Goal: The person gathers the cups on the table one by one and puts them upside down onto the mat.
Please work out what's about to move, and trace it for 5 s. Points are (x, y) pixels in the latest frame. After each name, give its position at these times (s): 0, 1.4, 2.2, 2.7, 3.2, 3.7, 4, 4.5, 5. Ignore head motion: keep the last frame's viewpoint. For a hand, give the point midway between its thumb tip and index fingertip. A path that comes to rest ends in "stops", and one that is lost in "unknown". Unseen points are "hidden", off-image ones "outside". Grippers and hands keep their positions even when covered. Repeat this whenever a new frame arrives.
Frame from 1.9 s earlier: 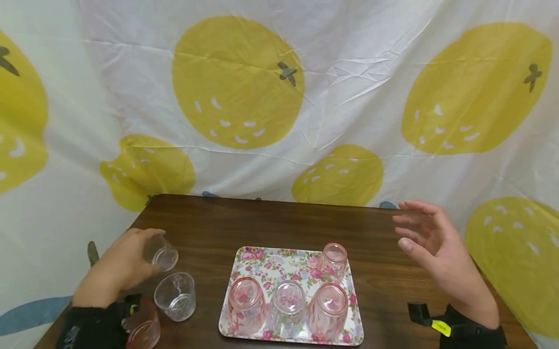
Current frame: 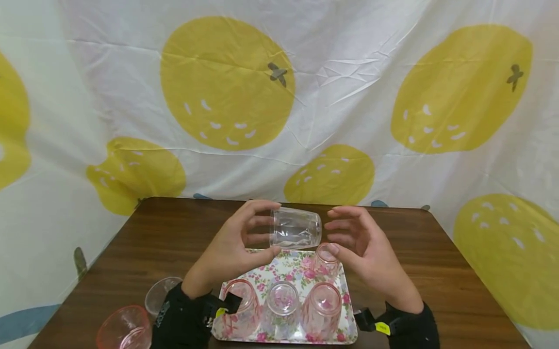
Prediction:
clear glass cup: (295, 229) (313, 235) (301, 272) stops
left hand: (276, 224) (277, 219) (259, 215) (255, 214) (255, 216) (221, 239) (193, 260) (183, 288) (183, 284)
right hand: (324, 223) (319, 228) (292, 260) (290, 266) (288, 264) (298, 249) (313, 242) (323, 240) (324, 241)

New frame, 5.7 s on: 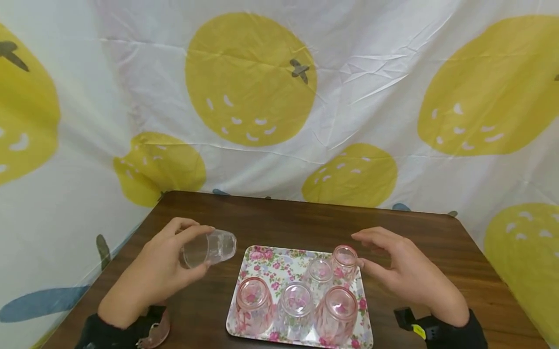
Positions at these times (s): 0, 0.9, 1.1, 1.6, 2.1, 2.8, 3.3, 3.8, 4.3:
clear glass cup: (210, 248) (257, 232) (264, 230) (276, 229) (300, 232) (324, 245) (324, 257) (323, 257) (302, 239)
left hand: (214, 241) (238, 223) (248, 224) (266, 225) (284, 229) (303, 235) (304, 239) (294, 232) (277, 218)
right hand: (343, 244) (345, 225) (340, 227) (333, 229) (327, 234) (327, 238) (327, 241) (329, 238) (311, 227)

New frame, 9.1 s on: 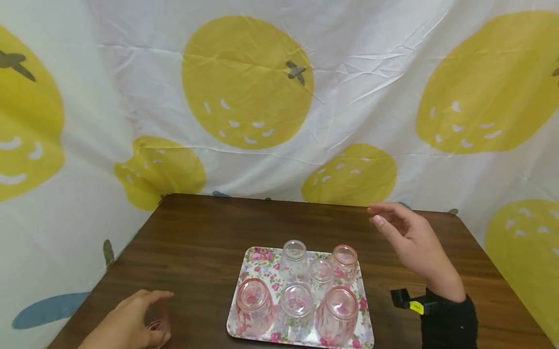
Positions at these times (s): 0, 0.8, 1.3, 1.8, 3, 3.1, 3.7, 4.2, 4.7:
pink glass cup: (151, 322) (154, 318) (163, 314) (170, 311) (173, 304) (175, 303) (182, 295) (187, 292) (194, 285)
left hand: (178, 306) (174, 301) (179, 296) (183, 295) (186, 282) (187, 280) (189, 271) (189, 267) (192, 261)

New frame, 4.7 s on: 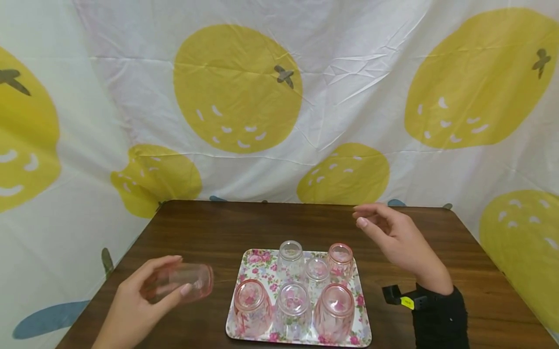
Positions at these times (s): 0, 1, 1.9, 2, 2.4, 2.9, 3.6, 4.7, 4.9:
pink glass cup: (185, 282) (199, 270) (217, 257) (220, 255) (236, 248) (252, 245) (267, 245) (286, 241) (288, 241)
left hand: (189, 265) (199, 255) (215, 242) (218, 241) (231, 236) (248, 233) (261, 232) (276, 228) (278, 228)
right hand: (347, 213) (342, 214) (335, 216) (335, 216) (334, 216) (333, 218) (323, 224) (302, 229) (302, 230)

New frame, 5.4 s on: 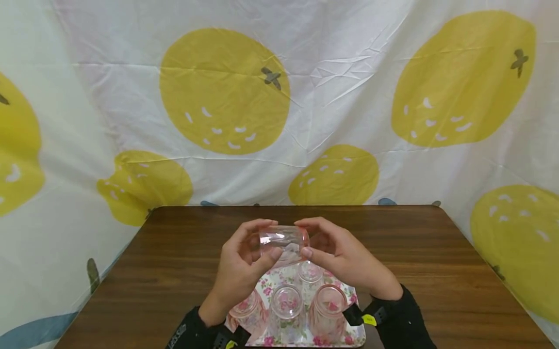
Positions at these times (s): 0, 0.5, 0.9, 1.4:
left hand: (272, 232) (275, 234) (267, 232) (242, 223)

